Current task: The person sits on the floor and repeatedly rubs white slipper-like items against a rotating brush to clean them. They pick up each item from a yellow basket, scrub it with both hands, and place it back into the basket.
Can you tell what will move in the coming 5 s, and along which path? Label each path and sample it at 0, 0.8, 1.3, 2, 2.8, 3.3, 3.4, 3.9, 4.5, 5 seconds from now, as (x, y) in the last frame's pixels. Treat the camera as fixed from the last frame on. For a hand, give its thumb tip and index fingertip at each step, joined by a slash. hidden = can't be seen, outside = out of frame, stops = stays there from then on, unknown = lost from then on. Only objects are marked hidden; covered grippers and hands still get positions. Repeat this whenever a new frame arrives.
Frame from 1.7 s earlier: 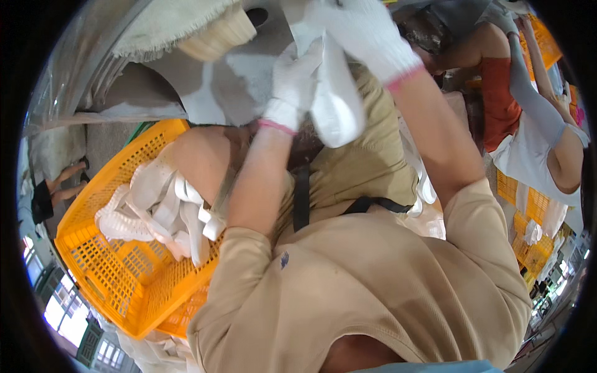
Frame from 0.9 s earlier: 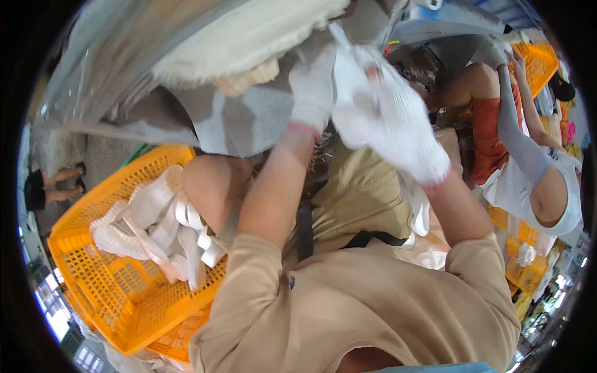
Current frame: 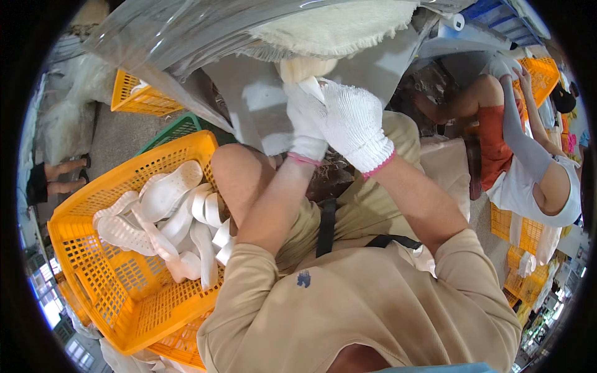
white slipper sole: (313, 90) (320, 125) (331, 114) (311, 103) (307, 97) (327, 123) (323, 113) (360, 146) hidden hidden
white slipper sole: (156, 238) (156, 238) (156, 238) (156, 238) (156, 238) (156, 238) (156, 238) (156, 238) (143, 227) (289, 174)
left hand: (303, 68)/(311, 71) (294, 72)/(318, 69) (304, 79)/(331, 68) (288, 75)/(304, 66) (276, 84)/(317, 77) (289, 88)/(309, 88) (286, 77)/(307, 76) (296, 92)/(327, 81) (167, 228)/(150, 228) (342, 191)/(335, 167)
right hand: (308, 102)/(312, 93) (297, 132)/(319, 101) (338, 164)/(341, 133) (301, 112)/(313, 93) (295, 128)/(314, 97) (346, 184)/(352, 166) (337, 161)/(346, 152) (388, 185)/(382, 174) (463, 205)/(465, 197) (369, 179)/(365, 152)

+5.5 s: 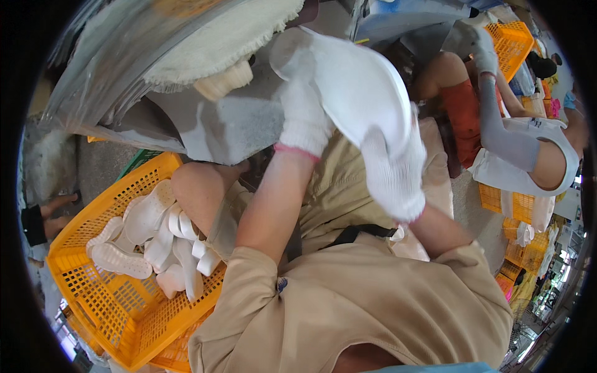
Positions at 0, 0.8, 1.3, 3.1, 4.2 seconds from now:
white slipper sole: (353, 89) (276, 86) (330, 48) (239, 100) (240, 116)
left hand: (306, 58)/(320, 51) (263, 109)/(236, 98) (297, 44)/(301, 43) (235, 91)/(258, 87) (234, 76)/(272, 57)
right hand: (376, 128)/(389, 101) (286, 52)/(297, 49) (333, 70)/(346, 54) (240, 110)/(254, 103) (260, 132)/(259, 107)

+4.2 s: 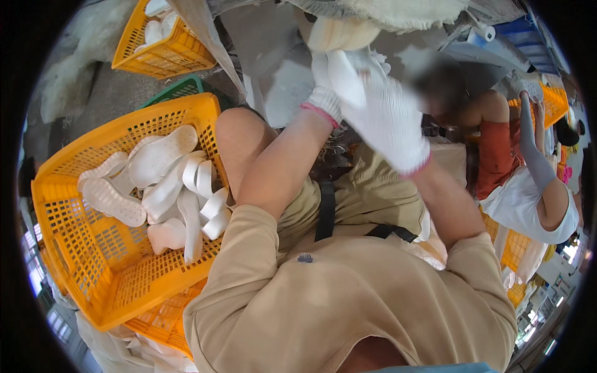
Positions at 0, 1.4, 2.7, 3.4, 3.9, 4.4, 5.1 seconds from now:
white slipper sole: (345, 76) (328, 66) (395, 119) (409, 89) (405, 102) (397, 93) (401, 100)
left hand: (319, 38)/(363, 36) (308, 52)/(336, 49) (367, 56)/(383, 56) (384, 46)/(387, 42) (435, 84)/(418, 54) (424, 84)/(407, 48) (416, 56)/(408, 42)
right hand: (343, 101)/(351, 77) (315, 81)/(337, 66) (392, 94)/(390, 76) (412, 89)/(413, 60) (405, 53)/(384, 47) (407, 46)/(379, 41) (399, 39)/(379, 39)

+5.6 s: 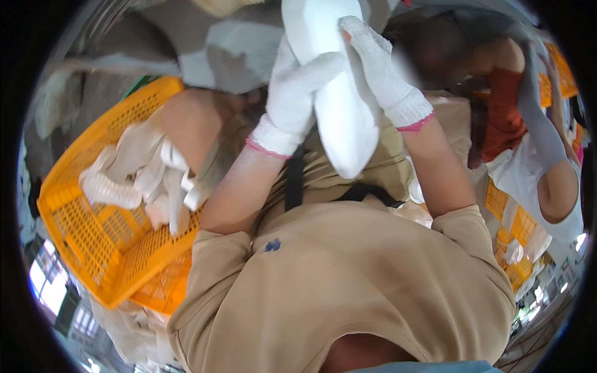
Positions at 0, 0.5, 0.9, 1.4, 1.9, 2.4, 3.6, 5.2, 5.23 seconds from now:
white slipper sole: (336, 84) (299, 87) (295, 56) (318, 76) hidden hidden hidden hidden hidden
white slipper sole: (135, 152) (135, 152) (135, 152) (135, 152) (138, 147) (206, 153) outside (351, 16) (348, 13)
left hand: (333, 64)/(327, 31) (269, 60)/(272, 40) (237, 8)/outside (256, 33)/(281, 33) (125, 150)/(120, 153) (299, 157)/(274, 120) outside outside outside
right hand: (343, 32)/(330, 33) (297, 80)/(311, 64) (274, 74)/(303, 36) (320, 103)/(324, 84) (459, 164)/(465, 157) (345, 121)/(340, 92) outside (356, 35)/(362, 13) (365, 50)/(366, 27)

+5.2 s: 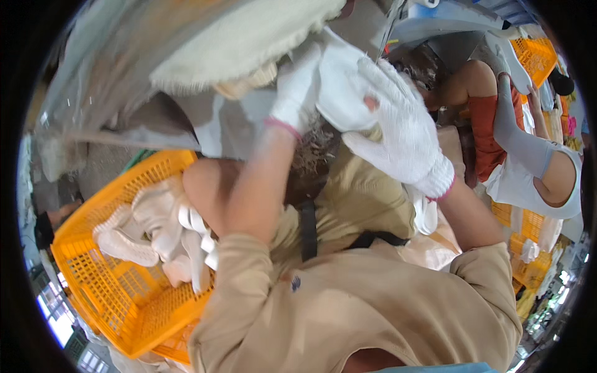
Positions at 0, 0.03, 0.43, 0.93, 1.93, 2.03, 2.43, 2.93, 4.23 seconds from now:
white slipper sole: (343, 84) (340, 83) (269, 124) (266, 97) (294, 156) (295, 165) (278, 122) (265, 111) (301, 102)
left hand: (324, 54)/(326, 54) (324, 50)/(328, 50) (236, 86)/(284, 72) (286, 82)/(276, 75) (248, 100)/(281, 94) (249, 96)/(290, 94) (241, 83)/(287, 66) (250, 74)/(280, 61) (273, 82)/(285, 72)
right hand: (350, 104)/(352, 81) (359, 117)/(358, 95) (291, 147)/(290, 132) (264, 112)/(276, 102) (305, 193)/(300, 158) (298, 193)/(303, 159) (286, 153)/(295, 131) (261, 119)/(275, 95) (279, 124)/(299, 99)

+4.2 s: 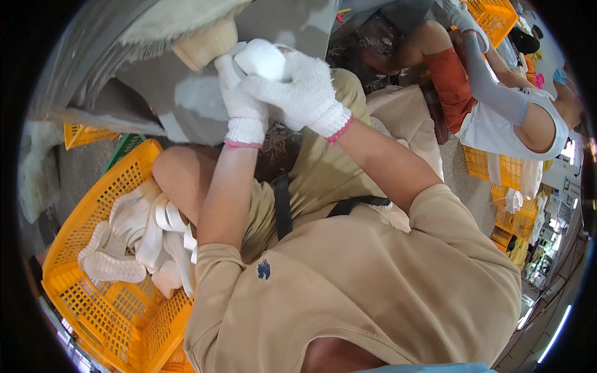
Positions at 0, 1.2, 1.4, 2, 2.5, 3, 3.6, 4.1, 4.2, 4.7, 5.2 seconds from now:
white slipper sole: (262, 62) (275, 50) (235, 75) (261, 111) (291, 99) hidden hidden hidden hidden hidden hidden
white slipper sole: (114, 267) (114, 267) (114, 267) (114, 267) (114, 267) (117, 261) (112, 267) (116, 236) (140, 209) (156, 202) (185, 218)
white slipper sole: (95, 240) (95, 240) (95, 240) (95, 240) (95, 240) (95, 240) (95, 240) (88, 260) (89, 264) (121, 260) (121, 260)
left hand: (232, 57)/(243, 47) (241, 57)/(253, 49) (217, 68)/(218, 65) (212, 76)/(225, 68) (223, 76)/(240, 84) (118, 261)/(116, 271) (118, 263)/(121, 279) (134, 243)/(132, 246) (141, 227)/(137, 228) (165, 216)/(143, 196) (150, 240)/(149, 227)
right hand: (242, 88)/(259, 66) (265, 74)/(280, 49) (214, 92)/(229, 69) (238, 130)/(238, 106) (336, 118)/(328, 98) (438, 154)/(442, 150) (391, 108)/(394, 104) (385, 100)/(385, 93) (371, 81)/(369, 79) (353, 121)/(350, 103) (316, 137)/(303, 105)

